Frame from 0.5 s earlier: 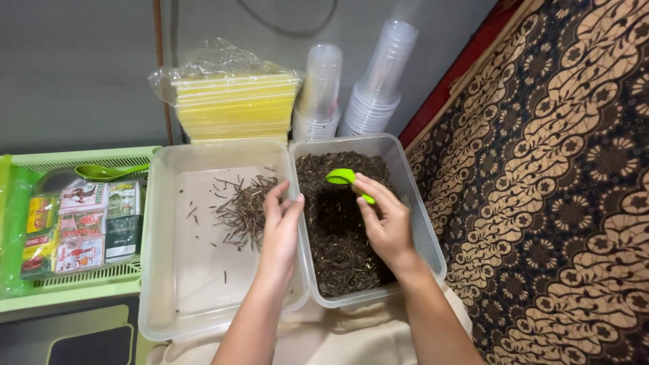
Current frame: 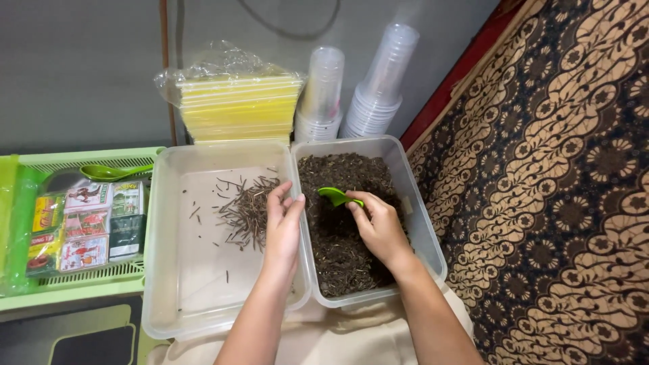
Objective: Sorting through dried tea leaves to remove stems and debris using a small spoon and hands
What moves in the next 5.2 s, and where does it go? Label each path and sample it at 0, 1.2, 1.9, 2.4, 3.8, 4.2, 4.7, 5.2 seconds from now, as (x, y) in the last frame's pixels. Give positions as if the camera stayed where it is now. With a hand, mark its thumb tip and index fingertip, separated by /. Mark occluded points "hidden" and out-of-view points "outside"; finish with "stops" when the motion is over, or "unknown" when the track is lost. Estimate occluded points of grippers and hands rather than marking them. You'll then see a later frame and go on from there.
small green plastic spoon: (342, 198) (332, 217) (351, 225) (367, 207) (366, 211) (366, 211) (370, 210) (370, 193)
left hand: (302, 196)/(289, 183) (308, 202)/(296, 188) (309, 204)/(299, 188) (332, 213)/(334, 208) (272, 198)/(254, 187) (356, 232)/(350, 224) (352, 227)/(348, 228) (259, 199)/(247, 191)
right hand: (354, 200)/(345, 193) (339, 222)/(327, 220) (352, 212)/(343, 223) (392, 186)/(377, 195) (390, 188)/(376, 198) (391, 187)/(376, 197) (386, 191)/(373, 200) (390, 190)/(378, 190)

